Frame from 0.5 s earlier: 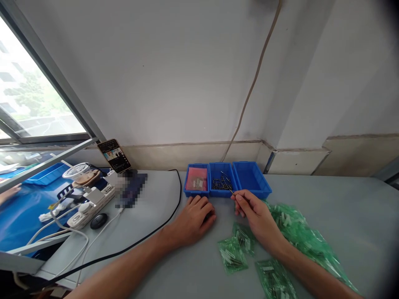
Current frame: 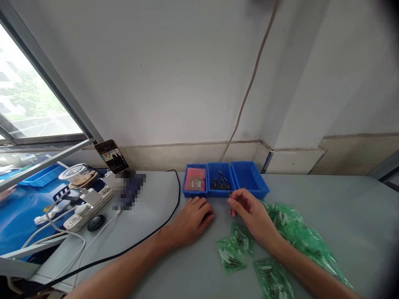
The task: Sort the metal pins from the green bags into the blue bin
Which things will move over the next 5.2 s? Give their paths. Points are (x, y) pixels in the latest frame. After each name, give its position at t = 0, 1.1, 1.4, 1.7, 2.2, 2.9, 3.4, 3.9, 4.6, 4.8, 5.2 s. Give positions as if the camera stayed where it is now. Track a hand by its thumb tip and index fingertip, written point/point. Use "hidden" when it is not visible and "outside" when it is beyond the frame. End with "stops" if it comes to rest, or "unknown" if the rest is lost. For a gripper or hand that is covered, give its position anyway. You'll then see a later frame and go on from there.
right hand: (228, 197)/(232, 202) (230, 198)/(231, 200) (230, 193)/(227, 197) (229, 191)/(225, 194) (233, 194)/(232, 195) (233, 195)/(232, 198) (230, 198)/(227, 202) (232, 201)/(232, 202) (237, 194)/(233, 195) stops

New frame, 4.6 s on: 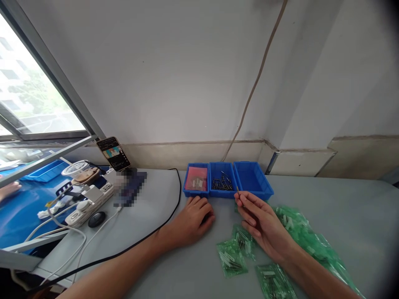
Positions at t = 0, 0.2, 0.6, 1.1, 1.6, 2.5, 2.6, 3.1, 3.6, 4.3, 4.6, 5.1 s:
small metal pin: (238, 191) (238, 192) (235, 193) (233, 193) (232, 195) (230, 198) (230, 198) (233, 196) (227, 203) (230, 196) (231, 196) (227, 199)
right hand: (240, 195)/(236, 196) (239, 196)/(235, 197) (238, 197)/(234, 199) (237, 197)/(234, 201) (235, 201)/(232, 202) (233, 201)/(229, 203) (233, 200)/(229, 203) (237, 200)/(233, 201) (231, 205)/(230, 206) (234, 200)/(229, 203) stops

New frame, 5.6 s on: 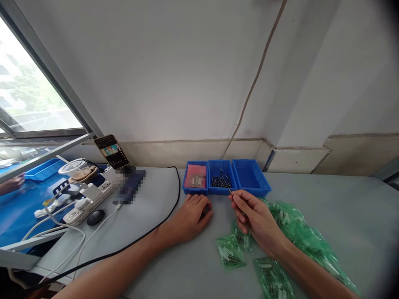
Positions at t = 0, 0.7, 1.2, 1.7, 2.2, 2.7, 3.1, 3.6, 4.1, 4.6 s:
small metal pin: (231, 194) (229, 193) (234, 190) (227, 197) (212, 212) (208, 214) (208, 214) (207, 212) hidden hidden
left hand: (211, 213)/(209, 212) (211, 212)/(209, 212) (212, 212)/(208, 214) (213, 212)/(207, 214) (209, 209)/(208, 210) (206, 204)/(209, 208) (204, 204)/(209, 207) (203, 205)/(208, 209) (206, 207)/(208, 209) (208, 208)/(207, 210)
right hand: (234, 194)/(230, 199) (231, 195)/(233, 203) (236, 188)/(235, 196) (228, 198)/(226, 202) (217, 227)/(209, 225) (218, 226)/(207, 227) (217, 226)/(205, 225) (217, 227)/(203, 224) (217, 227)/(204, 224) (217, 223)/(209, 225)

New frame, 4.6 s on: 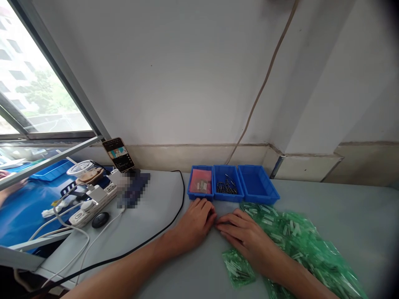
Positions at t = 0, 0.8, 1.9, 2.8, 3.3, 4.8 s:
small metal pin: hidden hidden (221, 220) (233, 208) (234, 205) (236, 202)
left hand: (213, 214)/(213, 217) (213, 213)/(213, 217) (214, 214)/(213, 217) (219, 225)/(214, 220) (216, 221)/(213, 222) (216, 220)/(213, 222)
right hand: (223, 231)/(215, 233) (224, 233)/(215, 231) (231, 217)/(230, 225) (237, 210)/(234, 207) (239, 208)/(234, 208) (241, 205)/(236, 204)

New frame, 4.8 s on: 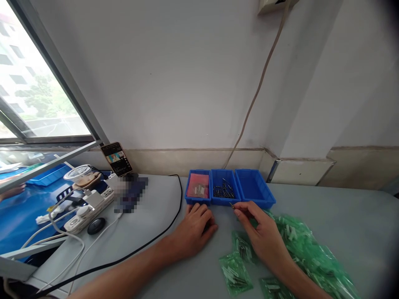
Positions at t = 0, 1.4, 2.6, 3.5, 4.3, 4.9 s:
right hand: (238, 210)/(233, 209) (236, 210)/(232, 209) (236, 210)/(232, 209) (239, 208)/(234, 211) (241, 205)/(243, 210) (240, 204)/(236, 208)

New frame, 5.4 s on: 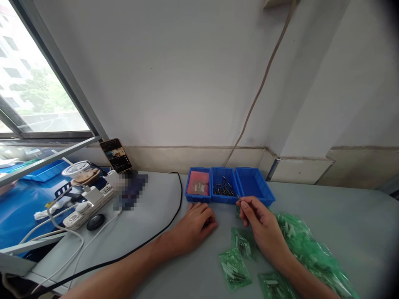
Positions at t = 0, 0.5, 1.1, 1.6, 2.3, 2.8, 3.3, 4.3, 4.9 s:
small metal pin: (238, 199) (238, 199) (238, 199) (238, 200) (238, 198) (238, 199) (238, 199) (239, 200) (228, 186)
right hand: (242, 201)/(237, 205) (242, 201)/(238, 204) (242, 201)/(237, 205) (242, 202)/(237, 205) (241, 202)/(237, 206) (241, 201)/(238, 205) (241, 201)/(238, 204) (239, 202)/(239, 206) (231, 189)/(228, 194)

